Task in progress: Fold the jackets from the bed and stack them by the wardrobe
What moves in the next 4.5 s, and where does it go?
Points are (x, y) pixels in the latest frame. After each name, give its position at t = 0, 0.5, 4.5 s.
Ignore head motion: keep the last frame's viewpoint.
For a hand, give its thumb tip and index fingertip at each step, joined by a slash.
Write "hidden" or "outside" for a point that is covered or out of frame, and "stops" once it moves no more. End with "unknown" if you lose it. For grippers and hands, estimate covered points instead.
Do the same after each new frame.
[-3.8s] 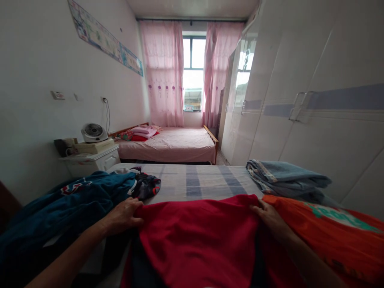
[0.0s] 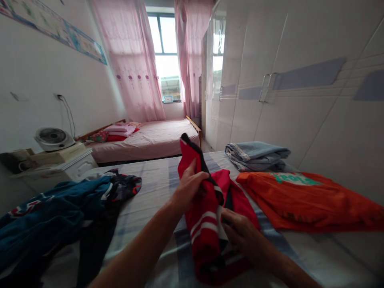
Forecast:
red and navy jacket: (213, 212) (224, 214) (247, 185)
left hand: (211, 175)/(208, 162) (224, 216)/(227, 198) outside
right hand: (221, 223)/(212, 220) (263, 211)/(255, 201) (321, 219)/(342, 203)

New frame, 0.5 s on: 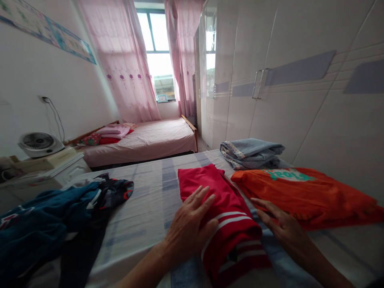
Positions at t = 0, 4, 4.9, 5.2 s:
red and navy jacket: (219, 216) (242, 184) stops
left hand: (217, 220)/(220, 200) outside (96, 225)/(104, 207) (20, 256)/(19, 231)
right hand: (257, 211)/(250, 201) (316, 217)/(337, 199) (206, 196)/(205, 191) (206, 196)/(205, 190)

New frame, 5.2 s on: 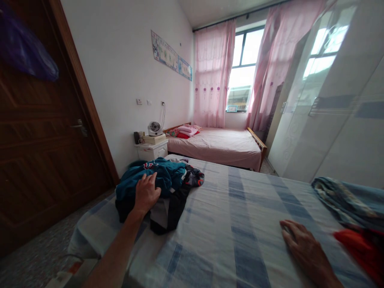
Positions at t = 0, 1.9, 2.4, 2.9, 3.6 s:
teal varsity jacket: (150, 178) (248, 238) (241, 229) (235, 221) (281, 196)
left hand: (159, 187)/(159, 174) (219, 246)/(226, 239) unknown
right hand: (285, 230)/(280, 223) (264, 224)/(263, 221) unknown

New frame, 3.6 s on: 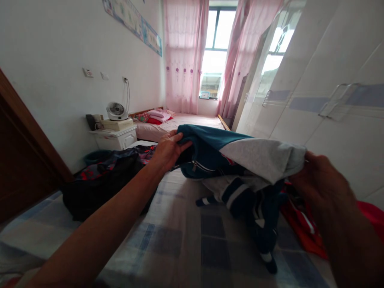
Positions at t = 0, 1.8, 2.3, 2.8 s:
teal varsity jacket: (237, 168) (248, 209) (226, 192) (214, 183)
left hand: (184, 134)/(185, 131) (196, 177)/(199, 177) unknown
right hand: (297, 150)/(295, 149) (299, 186)/(296, 178) unknown

